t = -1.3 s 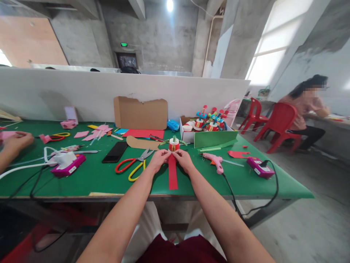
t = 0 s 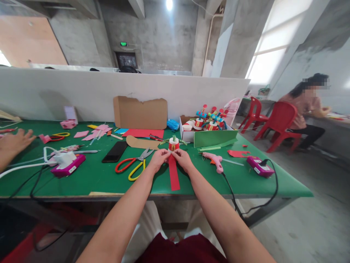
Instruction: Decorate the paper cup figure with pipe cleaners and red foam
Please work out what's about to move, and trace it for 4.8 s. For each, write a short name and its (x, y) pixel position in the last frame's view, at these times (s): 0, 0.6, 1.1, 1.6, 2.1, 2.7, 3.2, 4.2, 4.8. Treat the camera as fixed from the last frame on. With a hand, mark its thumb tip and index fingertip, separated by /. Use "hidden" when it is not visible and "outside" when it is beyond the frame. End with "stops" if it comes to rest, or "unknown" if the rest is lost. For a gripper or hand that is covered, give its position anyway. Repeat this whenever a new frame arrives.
long red foam strip: (174, 173) (175, 174) (174, 173) (174, 173) (172, 170) (172, 170) (172, 165) (161, 148) (169, 148)
left hand: (174, 152)/(170, 155) (174, 153)/(170, 155) (173, 152)/(169, 154) (173, 152)/(169, 154) (174, 152)/(169, 155) (173, 152)/(168, 154) (173, 152)/(169, 154) (168, 149)/(167, 153) (133, 171)/(136, 160)

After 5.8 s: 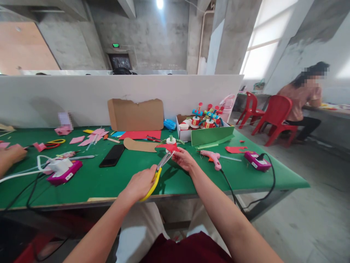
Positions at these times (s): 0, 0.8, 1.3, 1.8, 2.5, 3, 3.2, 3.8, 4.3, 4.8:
long red foam strip: (167, 148) (164, 149) (162, 149) (165, 151) (160, 164) (160, 164) (160, 164) (160, 164) (159, 166) (159, 168)
small red foam piece: hidden hidden hidden hidden (173, 151) (171, 151) (169, 153) (168, 157) (172, 150) (172, 150)
red and yellow handled scissors: (157, 170) (160, 168) (160, 168) (161, 168) (147, 158) (135, 161) (129, 168) stops
left hand: (153, 177)/(156, 173) (156, 174)/(159, 170) (156, 174)/(160, 170) (157, 174)/(160, 170) (146, 164)/(146, 157) (135, 163)/(133, 161) (156, 153)/(156, 154) (164, 156)/(163, 159) (160, 169)/(161, 163) (155, 164)/(158, 163)

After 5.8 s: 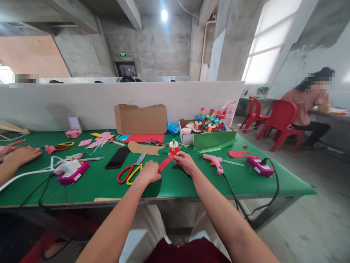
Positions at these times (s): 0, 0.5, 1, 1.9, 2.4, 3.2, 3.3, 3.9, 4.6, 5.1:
long red foam strip: (164, 164) (153, 148) (160, 136) (158, 138) stops
left hand: (155, 174)/(156, 171) (144, 154)/(144, 153) (160, 134)/(159, 137) (172, 154)/(171, 159) (172, 156)/(170, 160) (171, 157)/(169, 161) (170, 157)/(168, 160) (172, 156)/(170, 159) (173, 157)/(171, 161) (175, 158)/(173, 162)

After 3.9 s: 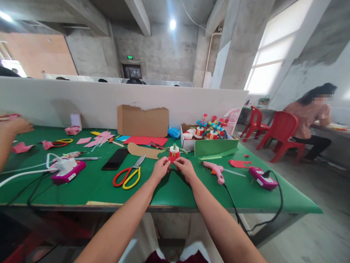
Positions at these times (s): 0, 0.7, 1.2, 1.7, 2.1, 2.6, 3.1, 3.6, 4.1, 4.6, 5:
right hand: (173, 161)/(175, 162) (172, 161)/(175, 163) (173, 161)/(175, 162) (171, 162)/(175, 163) (173, 160)/(176, 163) (171, 162)/(174, 164) (174, 161)/(176, 164) (172, 162)/(175, 165) (178, 155)/(179, 160) (172, 163)/(175, 166) (174, 161)/(175, 164)

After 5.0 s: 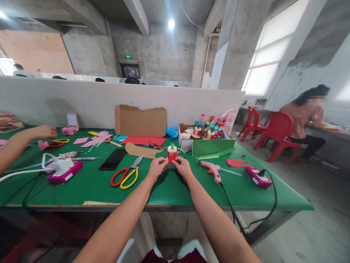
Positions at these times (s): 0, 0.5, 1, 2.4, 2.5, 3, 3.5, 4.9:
red and yellow handled scissors: (129, 172) (129, 172) (129, 172) (133, 168) (133, 170) (135, 170) (152, 175) (155, 174)
left hand: (169, 160)/(167, 163) (169, 160)/(167, 163) (169, 161)/(168, 163) (135, 171)/(132, 171) (127, 176)/(128, 173) (132, 181)/(132, 171) (146, 180)/(150, 175) (151, 177)/(154, 174)

